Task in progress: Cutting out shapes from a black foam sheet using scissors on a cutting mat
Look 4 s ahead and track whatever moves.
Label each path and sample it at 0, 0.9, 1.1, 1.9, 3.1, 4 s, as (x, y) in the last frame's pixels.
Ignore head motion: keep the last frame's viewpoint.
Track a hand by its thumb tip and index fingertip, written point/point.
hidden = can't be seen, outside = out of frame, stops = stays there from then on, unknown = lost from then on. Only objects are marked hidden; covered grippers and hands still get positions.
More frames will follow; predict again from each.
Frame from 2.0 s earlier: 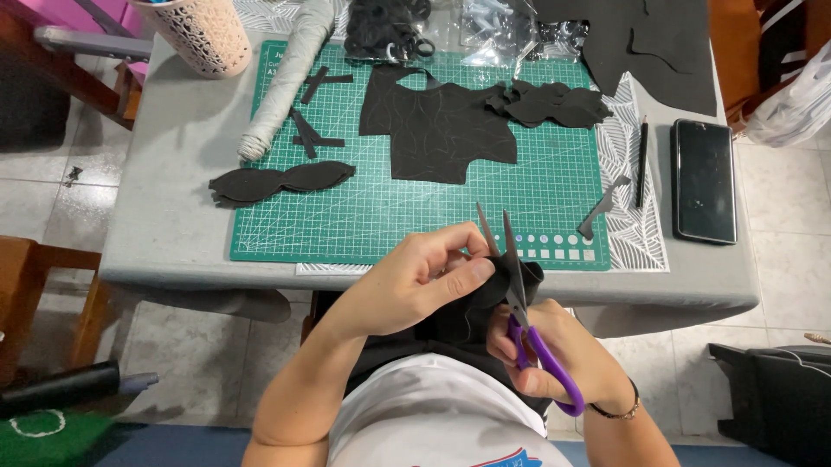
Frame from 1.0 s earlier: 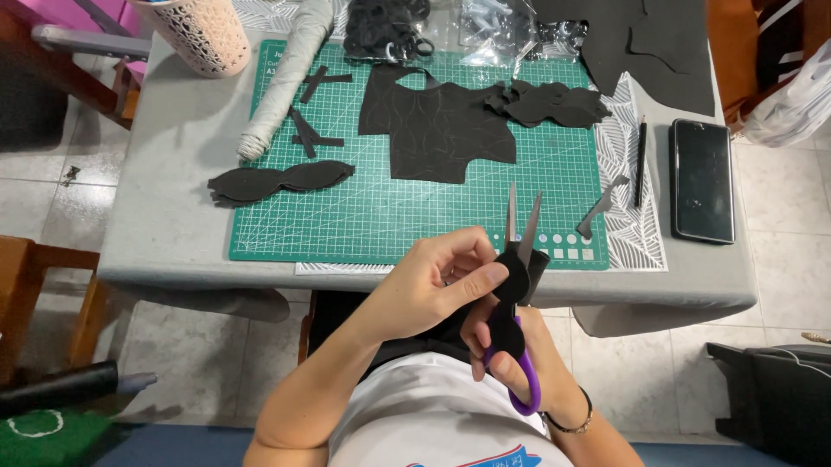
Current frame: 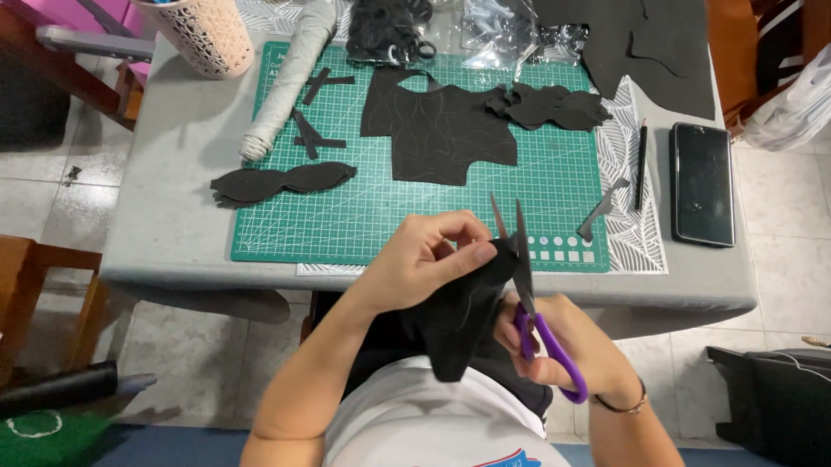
purple-handled scissors: (526, 298) (527, 297) (527, 297) (573, 257) (573, 139) (523, 232)
black foam sheet with traced outlines: (465, 309) (436, 304) (436, 304) (440, 301) (432, 295) (444, 254)
left hand: (493, 249)/(487, 262) (471, 255)/(456, 265) (471, 255)/(453, 265) (484, 264)/(470, 271) (463, 277)/(454, 275) (401, 172)/(441, 210)
right hand: (533, 370)/(521, 351) (542, 366)/(542, 347) (542, 368)/(544, 347) (520, 319)/(526, 303) (535, 178)/(561, 151) (479, 273)/(487, 260)

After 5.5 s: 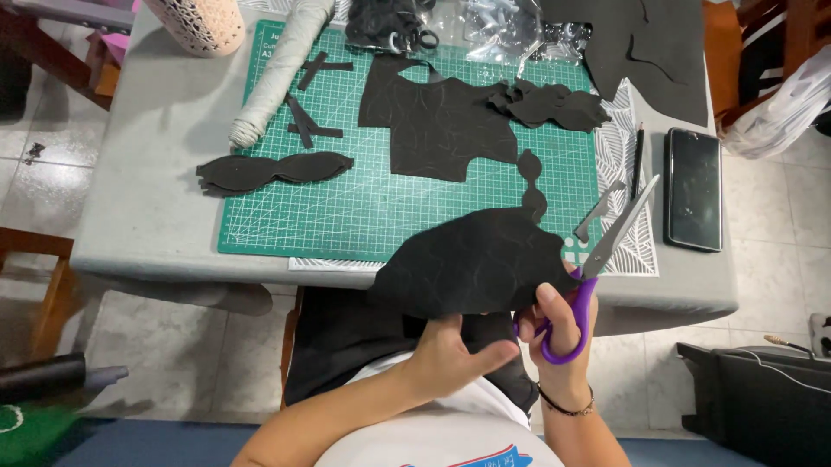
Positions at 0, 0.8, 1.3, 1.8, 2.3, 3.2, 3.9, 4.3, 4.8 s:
purple-handled scissors: (588, 272) (595, 309) (528, 243) (547, 250) (487, 306) (492, 296) (498, 293) stops
black foam sheet with traced outlines: (470, 263) (489, 274) (414, 235) (427, 227) (430, 217) (442, 215) (446, 222) (442, 238) (443, 244)
left hand: (510, 348)/(495, 305) (404, 429)/(399, 306) (465, 257)/(447, 221) (476, 243)/(455, 213) (477, 242)/(438, 179) (485, 252)/(452, 192) (487, 240)/(469, 244) (494, 259)/(475, 223) (495, 262)/(493, 296)
right hand: (537, 288)/(533, 270) (542, 344)/(554, 291) (481, 268)/(488, 264) (502, 270)/(504, 271) (471, 361)/(466, 345) (469, 345)/(475, 335) (476, 345)/(476, 333) (476, 340)/(465, 322) (486, 349)/(467, 332)

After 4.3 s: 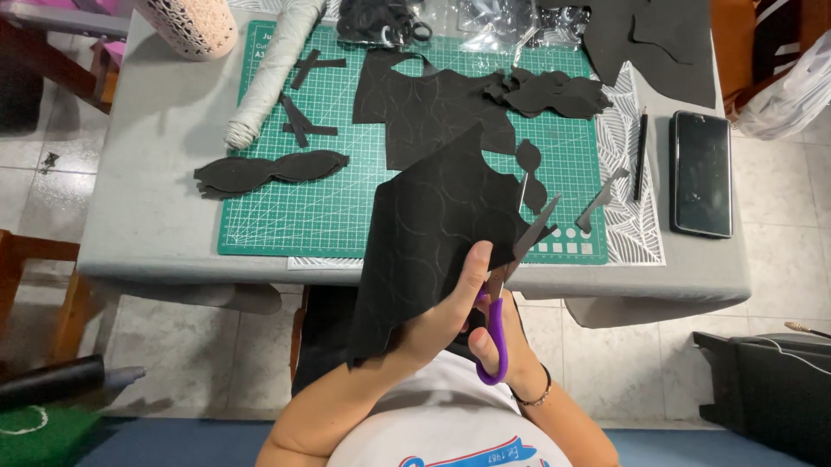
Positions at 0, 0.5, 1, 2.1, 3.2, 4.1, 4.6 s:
purple-handled scissors: (497, 283) (502, 285) (505, 288) (514, 293) (514, 298) (515, 305) (519, 310)
black foam sheet with traced outlines: (435, 233) (437, 239) (439, 236) (443, 231) (443, 225) (449, 230) (453, 227)
left hand: (488, 254)/(469, 217) (490, 256)/(489, 291) (487, 252)/(488, 315) (488, 259)/(481, 286) (483, 251)/(459, 205) (485, 264)/(470, 213) (483, 271)/(464, 201)
right hand: (473, 336)/(464, 317) (483, 345)/(467, 327) (485, 348)/(471, 334) (502, 355)/(490, 339) (500, 359)/(492, 341) (509, 369)/(498, 342) (518, 376)/(507, 351)

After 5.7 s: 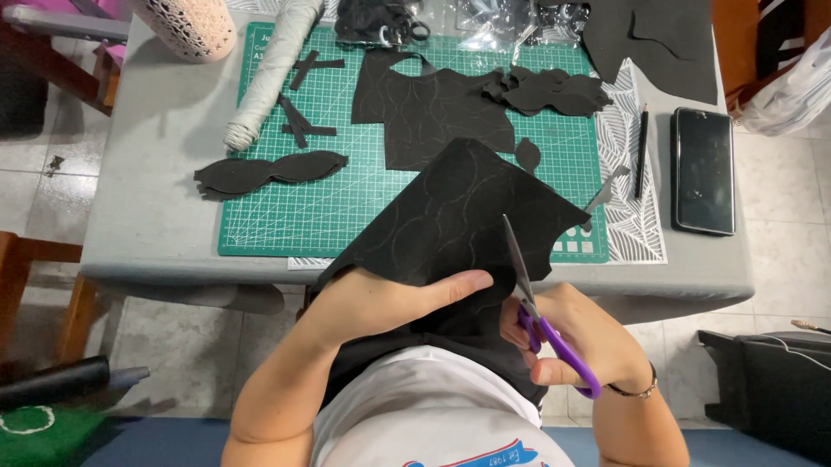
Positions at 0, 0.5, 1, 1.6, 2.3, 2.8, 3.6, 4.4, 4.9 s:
purple-handled scissors: (530, 305) (534, 306) (523, 292) (521, 285) (521, 285) (528, 272) stops
black foam sheet with traced outlines: (454, 227) (455, 227) (460, 221) (456, 232) (456, 234) (473, 244) (471, 275) (472, 281) (464, 286)
left hand: (482, 282)/(463, 193) (482, 283)/(465, 194) (478, 253)/(449, 199) (490, 260)/(479, 247) (494, 282)/(485, 272) (420, 274)/(425, 265) (486, 211)/(472, 240) (477, 224)/(461, 251) (475, 224)/(454, 253)
right hand: (537, 373)/(526, 348) (540, 373)/(540, 346) (494, 343)/(504, 334) (475, 325)/(482, 325) (474, 318)/(481, 324) (473, 309)/(487, 314) (478, 328)/(477, 322) (488, 338)/(497, 330) (492, 345)/(508, 335)

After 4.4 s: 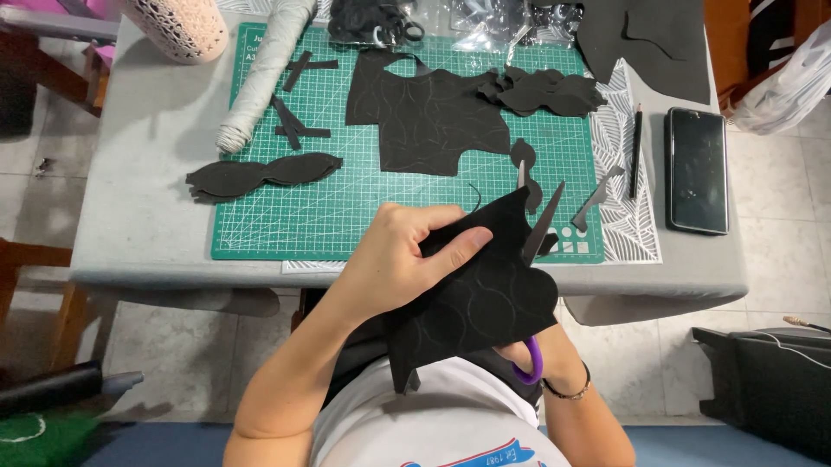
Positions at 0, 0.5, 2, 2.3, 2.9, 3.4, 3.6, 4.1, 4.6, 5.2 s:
purple-handled scissors: (527, 272) (528, 276) (523, 292) (522, 292) (527, 294) (531, 295) (533, 300) (540, 302) (542, 304) (532, 288)
black foam sheet with traced outlines: (467, 288) (460, 293) (438, 303) (429, 306) (427, 306) (423, 308) (422, 311) (424, 314) (420, 317) (438, 302)
left hand: (472, 231)/(457, 259) (471, 231)/(450, 260) (486, 253)/(419, 257) (473, 250)/(461, 268) (476, 255)/(474, 269) (476, 260)/(477, 272) (478, 265)/(476, 277) (484, 271)/(469, 283) (481, 271)/(467, 281) (503, 244)/(503, 257)
right hand: (485, 342)/(494, 334) (489, 351)/(505, 340) (517, 345)/(527, 330) (513, 349)/(529, 342) (516, 352)/(523, 337) (520, 350)/(540, 341) (523, 354)/(540, 342) (530, 354)/(551, 342) (534, 352)/(559, 341) (509, 344)/(528, 335)

